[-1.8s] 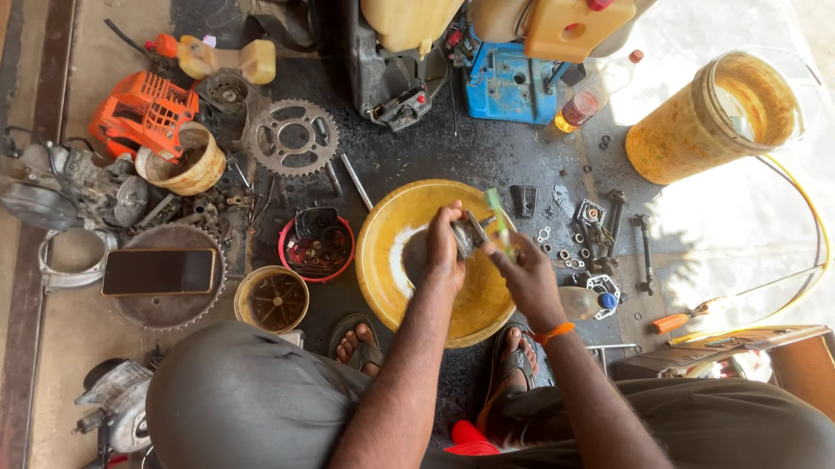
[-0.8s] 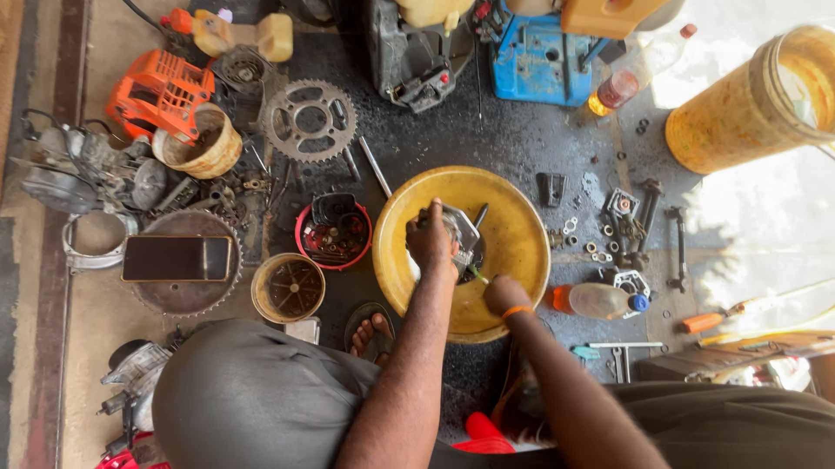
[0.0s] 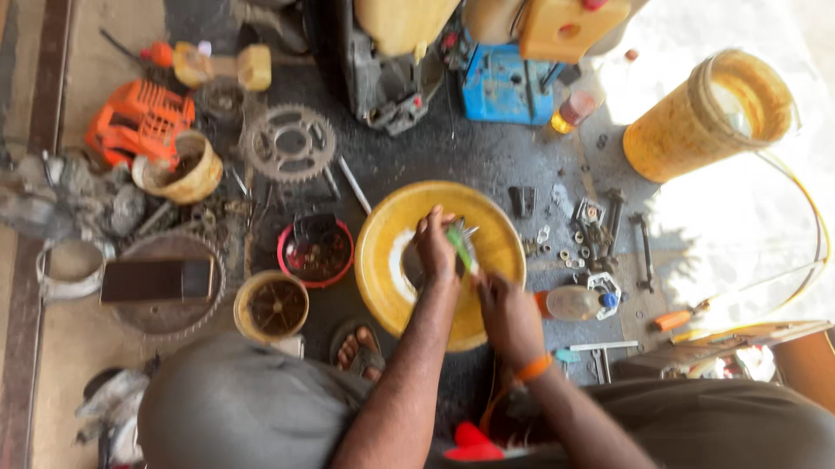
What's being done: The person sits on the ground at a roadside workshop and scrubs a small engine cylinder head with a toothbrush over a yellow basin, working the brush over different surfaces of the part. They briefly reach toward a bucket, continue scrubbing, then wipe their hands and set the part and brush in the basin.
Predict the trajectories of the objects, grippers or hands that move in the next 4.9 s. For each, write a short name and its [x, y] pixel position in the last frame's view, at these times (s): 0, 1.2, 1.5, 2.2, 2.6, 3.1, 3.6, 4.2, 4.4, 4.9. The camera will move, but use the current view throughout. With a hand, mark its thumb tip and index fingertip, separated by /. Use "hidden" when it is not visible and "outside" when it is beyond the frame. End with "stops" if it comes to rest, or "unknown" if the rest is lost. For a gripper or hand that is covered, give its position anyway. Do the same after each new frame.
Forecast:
small metal engine cylinder head: [457, 242] [468, 249] [470, 246] [459, 251] [467, 261] [451, 246] [454, 256] [466, 246] [459, 235] [462, 233]
green toothbrush: [466, 255] [469, 255] [475, 252] [477, 265] [486, 251] [486, 263] [484, 264] [483, 263] [483, 252] [481, 256]
left hand: [434, 209]/[445, 213] [436, 212]/[447, 215] [449, 213]/[454, 228] [451, 217]/[452, 235] [460, 215]/[460, 230] [452, 213]/[460, 222] [460, 223]/[467, 232] [448, 212]/[460, 215] [434, 214]/[446, 218] [433, 213]/[456, 216]
right hand: [475, 277]/[480, 284] [475, 285]/[480, 287] [486, 280]/[497, 288] [487, 274]/[500, 283] [493, 273]/[504, 280] [504, 277]/[509, 277] [500, 276]/[508, 280] [494, 278]/[507, 290] [491, 276]/[502, 287] [491, 277]/[499, 276]

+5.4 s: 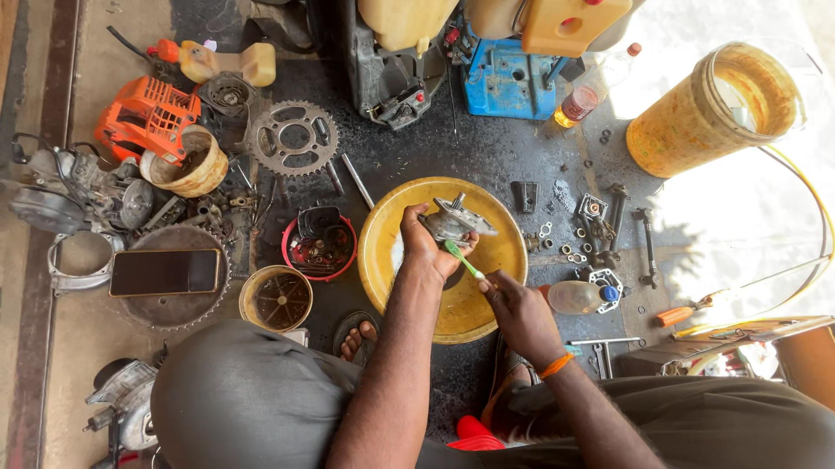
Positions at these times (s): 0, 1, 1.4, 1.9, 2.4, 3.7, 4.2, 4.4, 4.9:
small metal engine cylinder head: [455, 223] [453, 217] [449, 223] [477, 234] [467, 237] [463, 217] [465, 222] [478, 220] [460, 224]
green toothbrush: [468, 266] [465, 258] [486, 248] [508, 235] [515, 209] [462, 256] [467, 268] [467, 250] [470, 271]
left hand: [425, 207]/[450, 208] [428, 215]/[447, 205] [415, 217]/[428, 211] [457, 216]/[462, 201] [450, 214]/[469, 223] [437, 199]/[462, 202] [442, 210]/[463, 207] [447, 204]/[467, 205] [444, 213]/[455, 209]
right hand: [486, 279]/[491, 277] [485, 272]/[492, 268] [497, 268]/[502, 272] [511, 236]/[497, 243] [510, 229]/[503, 234] [478, 270]/[481, 262] [476, 281]/[482, 279] [484, 281]/[489, 280] [483, 285]/[490, 288]

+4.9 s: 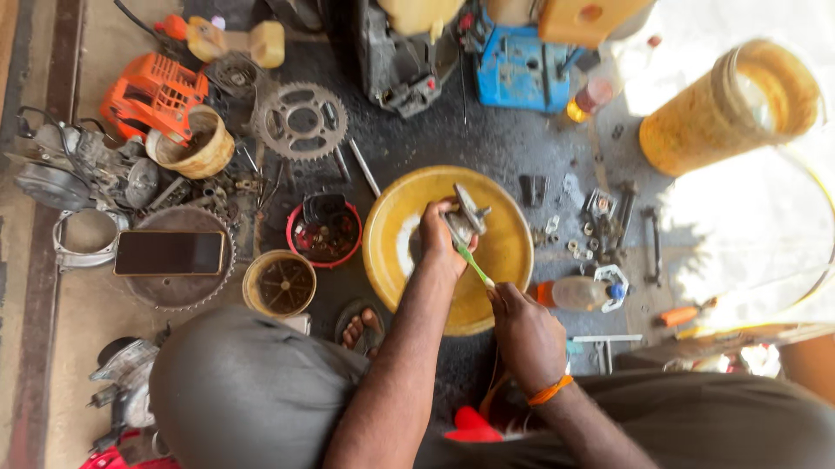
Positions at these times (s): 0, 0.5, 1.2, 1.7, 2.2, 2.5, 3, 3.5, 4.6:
small metal engine cylinder head: [466, 216] [481, 223] [463, 210] [482, 213] [443, 216] [438, 213] [464, 232] [473, 231] [459, 229]
green toothbrush: [475, 266] [474, 244] [477, 259] [480, 250] [475, 261] [477, 242] [481, 245] [484, 235] [478, 240]
left hand: [450, 205]/[461, 201] [454, 204]/[468, 203] [437, 193]/[472, 202] [448, 195]/[474, 199] [422, 201]/[435, 199] [416, 193]/[431, 200] [440, 207]/[465, 219] [445, 204]/[462, 226] [437, 199]/[460, 215]
right hand: [487, 280]/[495, 283] [489, 278]/[497, 283] [499, 273]/[502, 269] [505, 273]/[508, 264] [490, 272]/[493, 274] [489, 253]/[482, 258] [491, 262]/[498, 266] [497, 261]/[504, 267] [491, 256]/[498, 262]

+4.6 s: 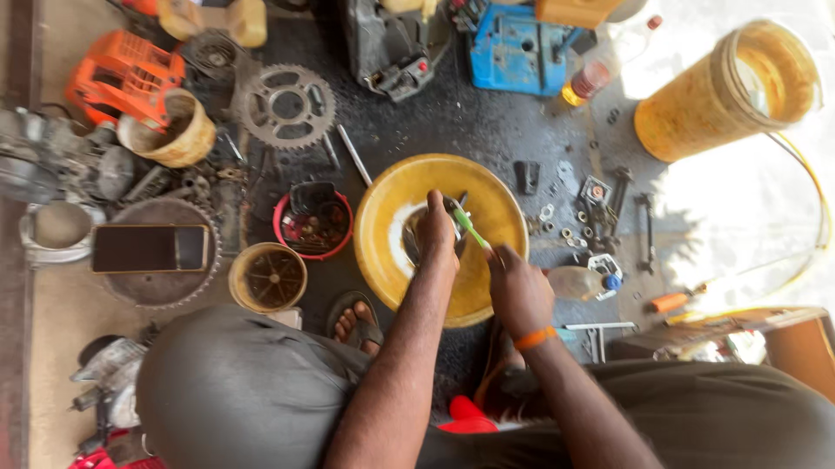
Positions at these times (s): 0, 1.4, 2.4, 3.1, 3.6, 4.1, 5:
small metal engine cylinder head: [454, 221] [455, 224] [469, 313] [500, 336] [447, 294] [484, 291] [421, 228]
green toothbrush: [475, 234] [458, 250] [537, 381] [588, 408] [567, 335] [602, 334] [471, 207]
left hand: [431, 190]/[455, 206] [438, 203]/[451, 210] [440, 265]/[459, 274] [480, 303]/[482, 300] [421, 269]/[429, 273] [469, 261]/[467, 263] [413, 204]/[413, 217]
right hand: [488, 252]/[494, 256] [471, 263]/[471, 271] [560, 422]/[544, 412] [607, 465]/[586, 449] [590, 377]/[555, 390] [606, 363]/[584, 374] [458, 223]/[466, 234]

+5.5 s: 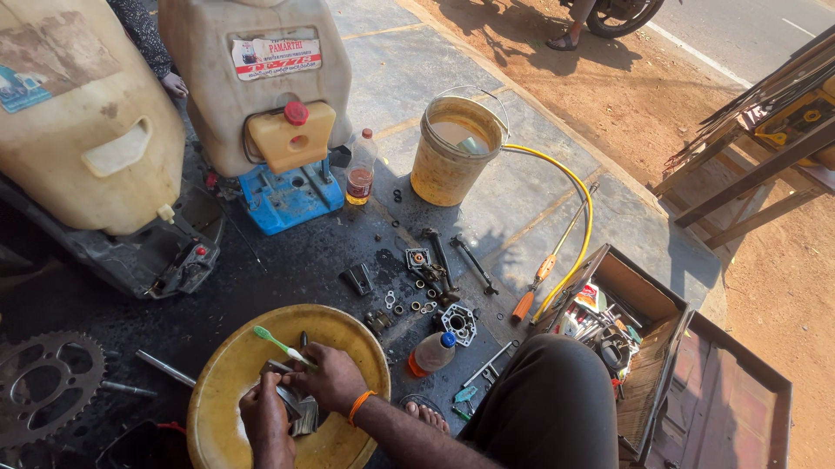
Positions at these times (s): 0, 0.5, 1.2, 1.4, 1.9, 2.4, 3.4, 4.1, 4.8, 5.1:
small metal engine cylinder head: [286, 391] [288, 385] [241, 360] [245, 358] [298, 350] [282, 355] [282, 352] [277, 352] [277, 357] [276, 362]
green toothbrush: [283, 347] [278, 350] [333, 380] [335, 363] [302, 362] [301, 364] [308, 398] [319, 380] [319, 362] [323, 373]
left hand: [274, 372]/[285, 380] [263, 370]/[283, 375] [211, 360]/[235, 350] [216, 361]/[233, 351] [257, 348]/[288, 343] [240, 355]/[272, 354] [240, 351]/[272, 330] [242, 354]/[272, 334] [237, 361]/[274, 331] [232, 373]/[270, 341]
right hand: [282, 380]/[300, 364] [290, 378]/[302, 364] [350, 384]/[353, 383] [346, 366]/[349, 370] [321, 374]/[329, 368] [325, 380]/[337, 376] [328, 409]/[342, 410] [340, 390]/[350, 385] [329, 380]/[341, 394] [327, 386]/[339, 395]

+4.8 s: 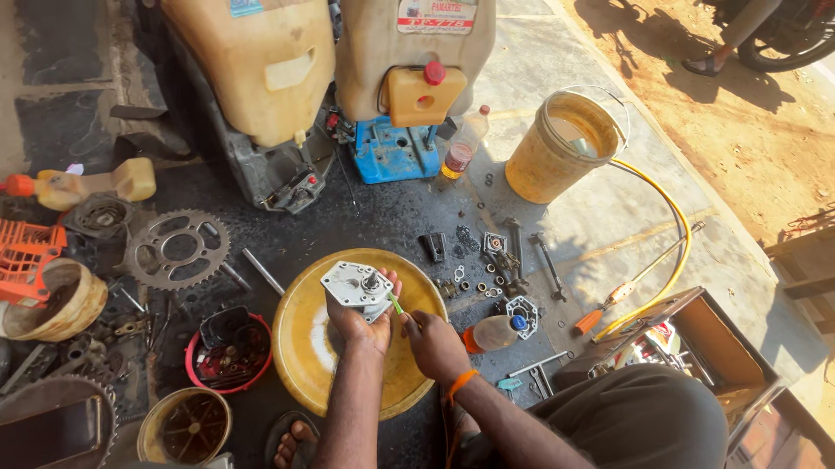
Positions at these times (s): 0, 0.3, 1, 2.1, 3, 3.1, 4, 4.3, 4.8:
small metal engine cylinder head: [357, 289] [357, 293] [348, 290] [346, 273] [375, 289] [382, 288] [358, 290] [353, 308] [339, 310]
green toothbrush: [395, 304] [396, 314] [394, 313] [405, 322] [393, 318] [394, 315] [386, 318] [402, 295] [661, 129]
left hand: [326, 281]/[360, 266] [321, 289]/[356, 273] [320, 288]/[356, 269] [318, 267]/[341, 256] [356, 278]/[370, 280] [357, 278]/[370, 278] [333, 281]/[349, 281] [332, 294]/[342, 300] [330, 293]/[340, 303]
right hand: [402, 322]/[406, 338] [398, 326]/[404, 339] [402, 331]/[409, 343] [419, 331]/[418, 338] [405, 326]/[410, 332] [405, 330]/[409, 331] [401, 331]/[408, 334] [399, 311]/[409, 314] [638, 161]/[655, 143]

